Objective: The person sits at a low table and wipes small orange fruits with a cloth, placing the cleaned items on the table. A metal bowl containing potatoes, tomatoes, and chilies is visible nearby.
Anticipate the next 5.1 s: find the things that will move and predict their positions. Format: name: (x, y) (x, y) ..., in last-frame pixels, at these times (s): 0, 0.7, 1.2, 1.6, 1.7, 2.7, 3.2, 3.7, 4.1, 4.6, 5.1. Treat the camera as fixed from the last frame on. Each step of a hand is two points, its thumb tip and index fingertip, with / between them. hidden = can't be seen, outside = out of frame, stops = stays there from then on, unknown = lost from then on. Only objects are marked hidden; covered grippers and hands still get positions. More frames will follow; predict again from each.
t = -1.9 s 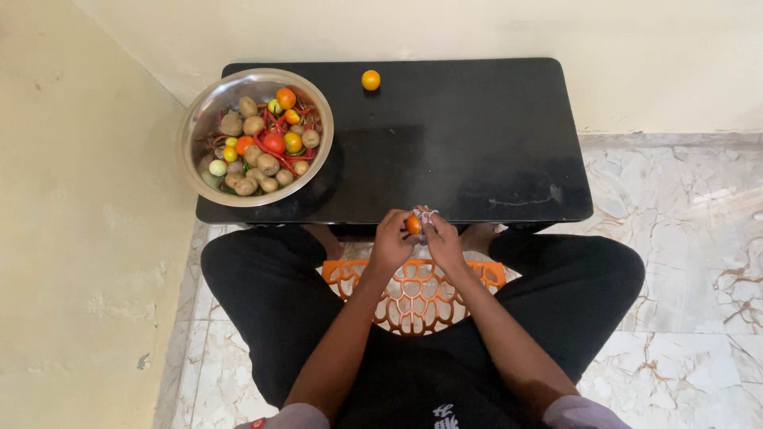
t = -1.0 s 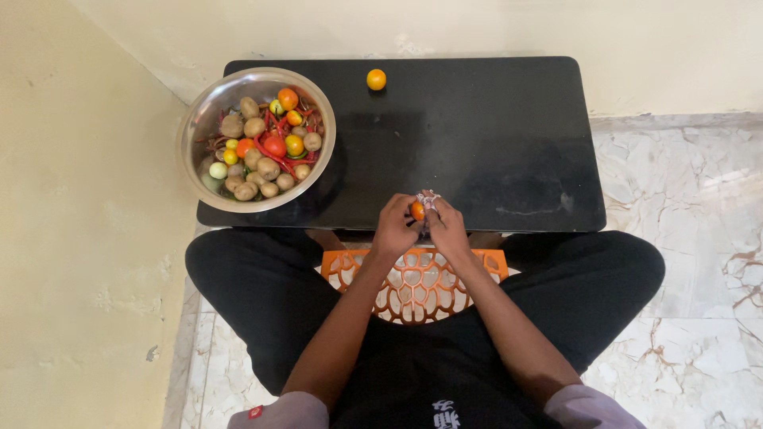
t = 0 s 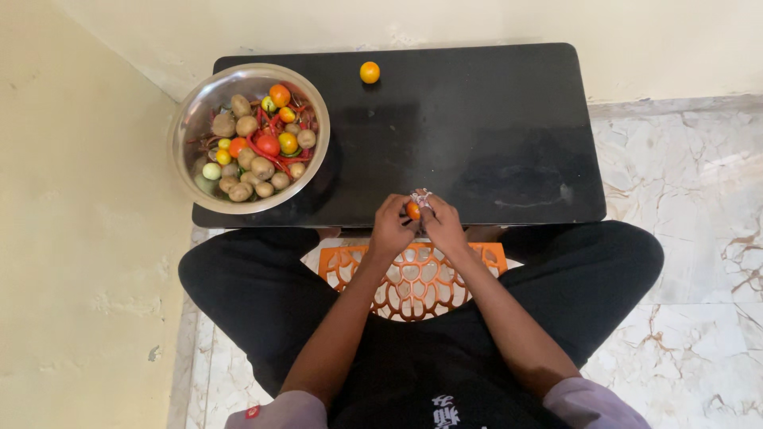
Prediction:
right hand: (424, 206)/(419, 193) (417, 214)/(412, 194) (418, 218)/(411, 194) (423, 203)/(418, 195) (421, 208)/(416, 195) (425, 196)/(416, 194) (421, 197)/(413, 189) (426, 203)/(419, 189) (434, 195)/(419, 192) stops

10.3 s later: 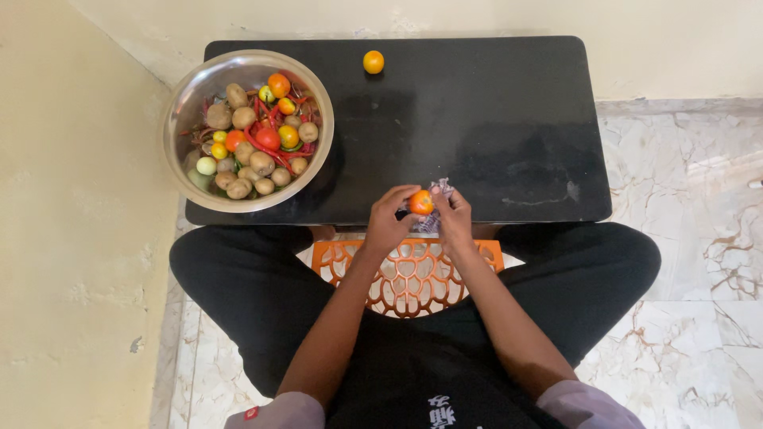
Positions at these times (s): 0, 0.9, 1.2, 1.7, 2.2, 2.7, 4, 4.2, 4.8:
orange-red tomato: (421, 203) (424, 208) (407, 191) (415, 194) (415, 197) (414, 197) (410, 195) (403, 190) (400, 189)
purple checkered cloth: (436, 205) (435, 213) (421, 202) (431, 200) (428, 205) (427, 206) (423, 201) (415, 201) (406, 199)
left hand: (424, 218)/(418, 187) (424, 223)/(425, 192) (414, 203)/(406, 179) (418, 209)/(413, 185) (421, 210)/(413, 189) (419, 212)/(412, 186) (417, 209)/(408, 186) (408, 204)/(400, 182) (397, 204)/(397, 182)
right hand: (433, 191)/(431, 192) (432, 192)/(427, 190) (422, 200)/(421, 189) (431, 197)/(426, 188) (428, 195)/(420, 191) (427, 195)/(420, 184) (427, 195)/(417, 184) (418, 206)/(414, 188) (410, 216)/(407, 189)

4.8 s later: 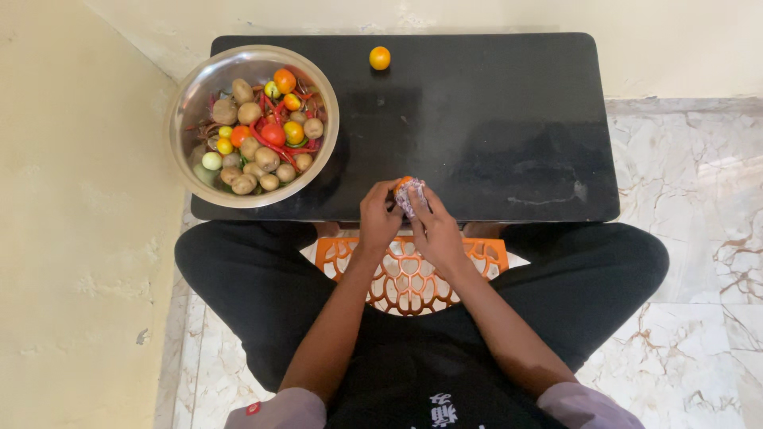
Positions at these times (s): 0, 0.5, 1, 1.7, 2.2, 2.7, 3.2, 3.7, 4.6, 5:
orange-red tomato: (404, 187) (409, 191) (417, 197) (413, 192) (416, 193) (418, 197) (422, 203) (423, 207) (421, 202) (421, 199)
purple checkered cloth: (410, 198) (419, 197) (430, 199) (426, 201) (431, 198) (435, 201) (433, 203) (429, 193) (414, 197) (432, 201)
left hand: (402, 203)/(401, 180) (410, 204)/(405, 181) (418, 210)/(414, 184) (424, 207)/(414, 192) (425, 207)/(417, 193) (426, 211)/(420, 194) (428, 217)/(422, 193) (423, 222)/(420, 195) (413, 212)/(411, 185) (422, 215)/(416, 189)
right hand: (414, 215)/(411, 187) (422, 206)/(424, 186) (434, 197)/(425, 185) (429, 197)/(421, 189) (429, 196)/(423, 197) (434, 194)/(427, 187) (432, 195)/(426, 191) (431, 194)/(425, 194) (423, 210)/(419, 194) (433, 192)/(425, 190)

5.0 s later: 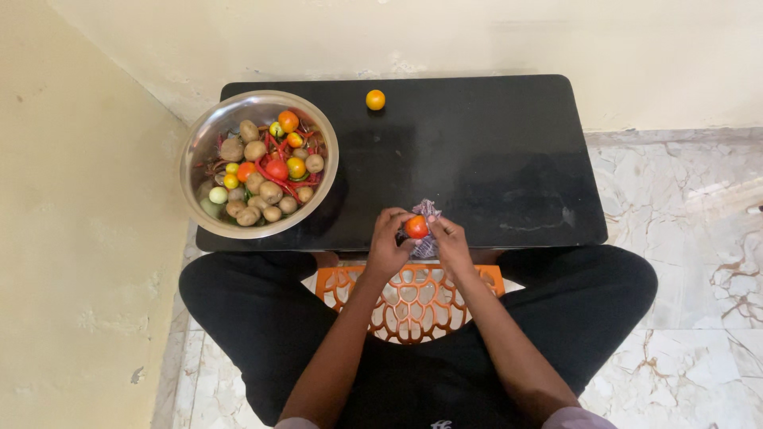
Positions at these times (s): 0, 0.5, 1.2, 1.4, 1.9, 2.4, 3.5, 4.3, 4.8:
purple checkered cloth: (427, 229) (423, 222) (415, 224) (415, 221) (413, 225) (410, 226) (449, 216) (417, 226) (417, 222)
left hand: (418, 242)/(412, 217) (420, 244)/(414, 220) (414, 239)/(414, 213) (407, 238)/(407, 209) (404, 240)/(409, 215) (404, 240)/(409, 217) (414, 231)/(404, 201) (414, 237)/(411, 206) (417, 238)/(409, 209)
right hand: (428, 219)/(420, 219) (420, 221)/(415, 218) (419, 229)/(417, 218) (416, 229)/(415, 218) (414, 233)/(413, 218) (413, 236)/(410, 218) (461, 206)/(454, 200) (431, 231)/(418, 215) (430, 231)/(415, 219)

